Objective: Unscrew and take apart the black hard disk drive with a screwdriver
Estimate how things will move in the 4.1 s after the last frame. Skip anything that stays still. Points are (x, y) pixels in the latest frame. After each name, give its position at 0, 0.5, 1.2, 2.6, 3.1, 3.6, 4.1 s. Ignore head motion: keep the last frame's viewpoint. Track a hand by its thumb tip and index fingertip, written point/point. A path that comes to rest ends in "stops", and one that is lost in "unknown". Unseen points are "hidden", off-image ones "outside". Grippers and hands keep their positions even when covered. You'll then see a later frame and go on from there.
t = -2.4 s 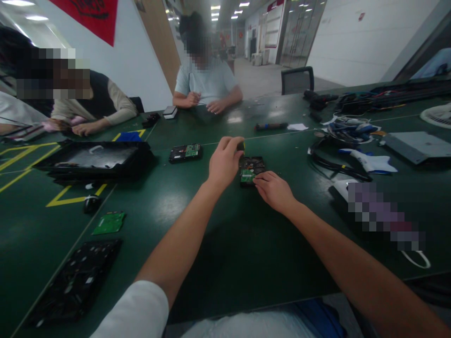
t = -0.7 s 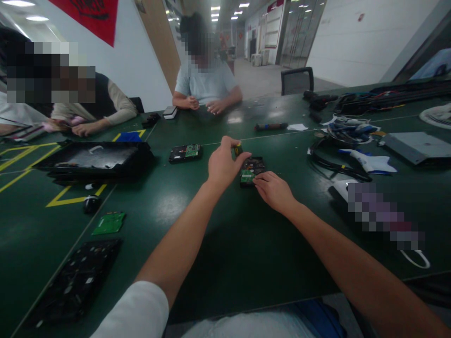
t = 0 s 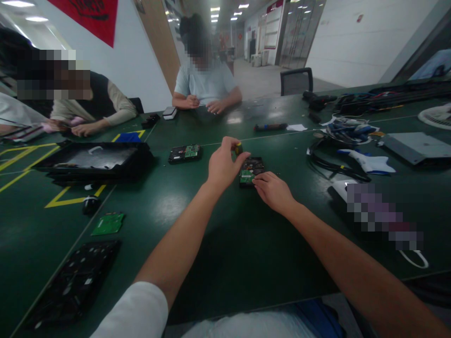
left hand: (246, 153)/(239, 144) (242, 151)/(245, 143) (247, 154)/(242, 145) (247, 155)/(241, 144) (237, 151)/(244, 140) (242, 152)/(244, 142) (243, 152)/(245, 143)

